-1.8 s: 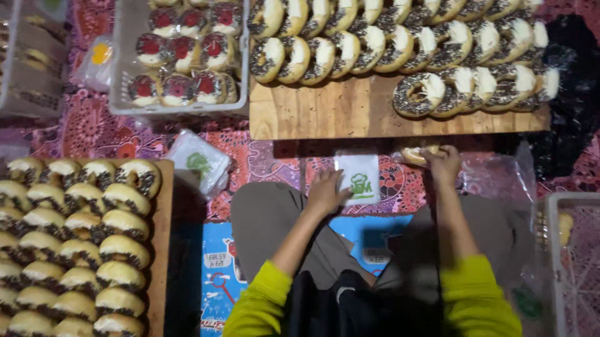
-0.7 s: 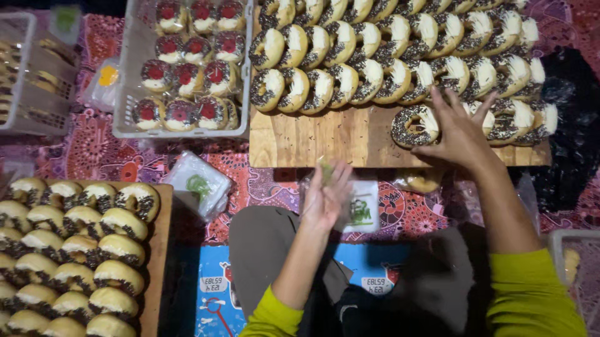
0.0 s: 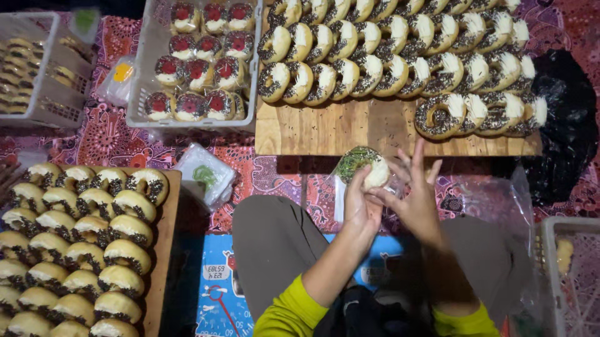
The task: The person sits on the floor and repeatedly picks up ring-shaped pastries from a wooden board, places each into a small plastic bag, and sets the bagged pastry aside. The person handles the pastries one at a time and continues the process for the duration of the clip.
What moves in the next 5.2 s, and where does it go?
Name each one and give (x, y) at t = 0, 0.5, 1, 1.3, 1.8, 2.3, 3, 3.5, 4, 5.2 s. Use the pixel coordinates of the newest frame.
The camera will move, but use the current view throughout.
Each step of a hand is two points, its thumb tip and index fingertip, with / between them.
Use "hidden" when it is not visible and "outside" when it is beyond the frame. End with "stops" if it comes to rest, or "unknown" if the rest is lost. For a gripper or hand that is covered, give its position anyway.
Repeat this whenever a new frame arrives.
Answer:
bagged ring pastry: (414, 172) (414, 172) (414, 172) (414, 172) (414, 172) (414, 172) (426, 182) outside (592, 247) outside
ring pastry with cream and sprinkles: (363, 168) (380, 218) (359, 239) (345, 253) (276, 270) (256, 215) (424, 177) outside hidden outside
small clear bag with green logo: (356, 167) (373, 222) (349, 241) (336, 252) (271, 266) (251, 217) (431, 173) outside hidden outside
left hand: (363, 167)/(367, 162) (360, 197)/(374, 195) (374, 255)/(401, 249) (320, 214)/(337, 214) (249, 253)/(249, 251) (245, 238)/(243, 237) (407, 173)/(405, 175) (343, 219)/(347, 218) (317, 200)/(320, 202) (322, 197)/(326, 195)
right hand: (376, 195)/(428, 140) (394, 202)/(384, 184) (419, 229)/(410, 202) (354, 222)/(345, 220) (281, 259)/(272, 233) (283, 218)/(281, 215) (430, 173)/(424, 172) (556, 234)/(552, 226) (589, 215)/outside (375, 189)/(377, 180)

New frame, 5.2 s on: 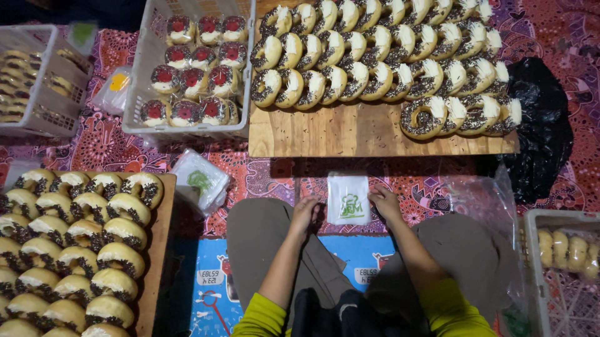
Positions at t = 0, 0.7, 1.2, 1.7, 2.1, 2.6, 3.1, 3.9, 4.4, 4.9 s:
left hand: (315, 200)/(319, 198) (318, 200)/(321, 199) (317, 200)/(319, 199) (317, 201)/(319, 201) (320, 197)/(321, 199) (323, 196)/(324, 196) (324, 198)/(326, 197) (323, 196)/(325, 197) (326, 195)/(327, 196) (328, 194)/(330, 191)

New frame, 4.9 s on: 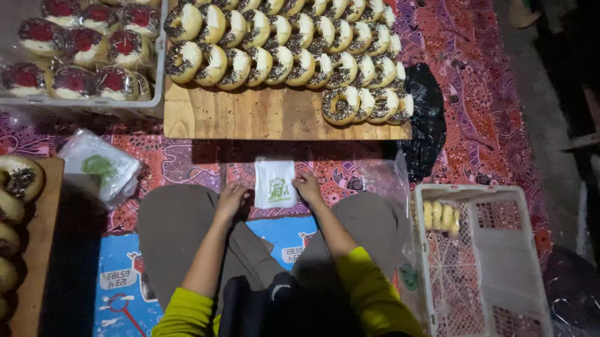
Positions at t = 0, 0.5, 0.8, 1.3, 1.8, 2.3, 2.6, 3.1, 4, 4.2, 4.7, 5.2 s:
left hand: (247, 185)/(249, 183) (244, 186)/(245, 184) (245, 186)/(245, 183) (245, 185)/(246, 182) (242, 188)/(244, 192) (241, 189)/(243, 187) (241, 188)/(243, 186) (242, 187)/(244, 186) (242, 188)/(244, 186) (243, 188)/(245, 186) (259, 191)/(248, 169) (252, 192)/(236, 158)
right hand: (290, 178)/(293, 169) (287, 178)/(290, 169) (287, 178)/(290, 169) (287, 178)/(290, 169) (287, 182)/(289, 175) (286, 182)/(289, 172) (286, 181)/(289, 172) (288, 182)/(290, 175) (285, 183)/(290, 170) (286, 182)/(291, 169) (286, 178)/(287, 162) (260, 185)/(258, 178)

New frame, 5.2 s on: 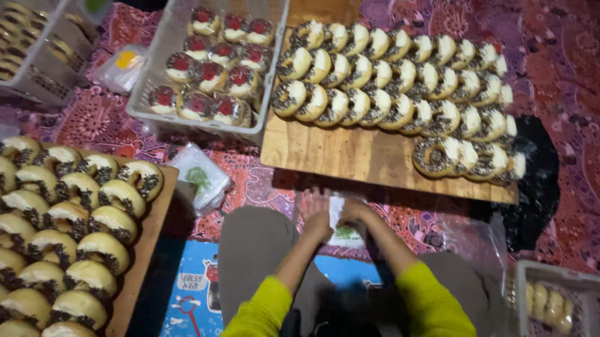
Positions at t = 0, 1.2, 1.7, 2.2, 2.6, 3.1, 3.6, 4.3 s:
ring pastry with cream and sprinkles: (289, 97) (339, 188) (367, 241) (369, 302) (340, 297) (271, 248) (399, 210) (396, 217)
small clear bag with green logo: (343, 223) (313, 182) (365, 242) (368, 301) (340, 298) (271, 251) (399, 210) (396, 217)
left hand: (329, 222)/(321, 187) (312, 175)/(310, 163) (355, 213)/(366, 212) (361, 276)/(369, 275) (311, 254)/(340, 245) (252, 256)/(251, 253) (331, 225)/(328, 204) (327, 228)/(315, 197)
right hand: (338, 217)/(336, 209) (333, 211)/(388, 160) (380, 228)/(383, 216) (431, 237)/(439, 232) (338, 280)/(335, 268) (287, 252)/(289, 255) (398, 208)/(414, 206) (333, 225)/(332, 215)

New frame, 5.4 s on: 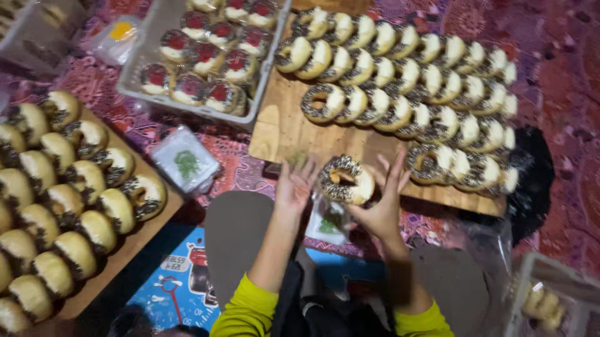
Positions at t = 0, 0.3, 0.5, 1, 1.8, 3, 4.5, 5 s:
ring pastry with cream and sprinkles: (347, 181) (353, 197) (352, 194) (362, 264) (314, 263) (401, 212) stops
ring pastry with cream and sprinkles: (322, 103) (322, 103) (322, 103) (322, 103) (322, 103) (322, 103) (372, 200) (390, 250)
small clear bag with green logo: (298, 165) (335, 182) (347, 190) (364, 263) (314, 266) (401, 212) stops
small clear bag with green logo: (329, 221) (329, 221) (329, 221) (329, 221) (329, 221) (334, 229) (355, 188) (386, 242)
left hand: (285, 161)/(304, 155) (341, 183)/(339, 177) (350, 192)/(358, 189) (358, 235)/(368, 234) (292, 238)/(297, 236) (323, 238)/(322, 200) (364, 191)/(365, 185) (377, 220)/(379, 215)
right hand: (340, 196)/(402, 148) (354, 217)/(410, 172) (365, 218)/(413, 180) (382, 245)/(380, 229) (330, 237)/(318, 233) (324, 214)/(326, 205) (367, 218)/(436, 183) (408, 222)/(406, 211)

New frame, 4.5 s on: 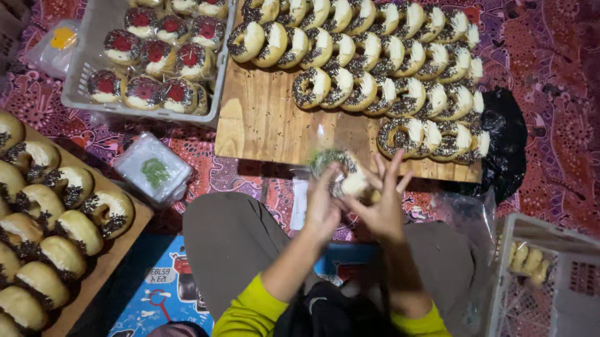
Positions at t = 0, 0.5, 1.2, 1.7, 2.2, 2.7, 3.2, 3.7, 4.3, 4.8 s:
ring pastry with cream and sprinkles: (371, 189) (371, 189) (371, 189) (371, 189) (371, 189) (441, 242) (555, 273) stops
ring pastry with cream and sprinkles: (378, 185) (378, 185) (378, 185) (378, 185) (378, 185) (445, 239) (522, 309) (514, 291) stops
ring pastry with cream and sprinkles: (340, 175) (361, 220) (357, 260) (447, 246) (392, 202) (443, 236) (524, 314) (506, 290) stops
small clear bag with green logo: (371, 189) (371, 189) (371, 189) (371, 189) (371, 189) (441, 242) (555, 273) stops
small clear bag with green logo: (378, 185) (378, 185) (378, 185) (378, 185) (378, 185) (445, 239) (522, 309) (514, 291) stops
small clear bag with green logo: (325, 167) (361, 216) (357, 260) (447, 248) (392, 202) (443, 236) (524, 314) (506, 290) stops
wooden pastry board: (352, 95) (352, 95) (352, 95) (352, 95) (352, 95) (352, 95) (352, 95) (352, 95) (366, 86) (365, 90)
left hand: (333, 167)/(334, 162) (348, 194)/(351, 189) (352, 246)/(372, 232) (421, 256)/(422, 250) (379, 199)/(379, 199) (432, 233)/(433, 210) (488, 321)/(506, 315) (368, 191)/(357, 173) (283, 154)/(281, 146) (286, 160)/(288, 159)
right hand: (338, 194)/(400, 149) (378, 192)/(375, 181) (362, 263)/(356, 234) (468, 287)/(467, 275) (407, 214)/(415, 214) (474, 258)/(473, 232) (549, 309)/(552, 304) (471, 219)/(471, 210) (431, 156)/(422, 154) (433, 165)/(417, 162)

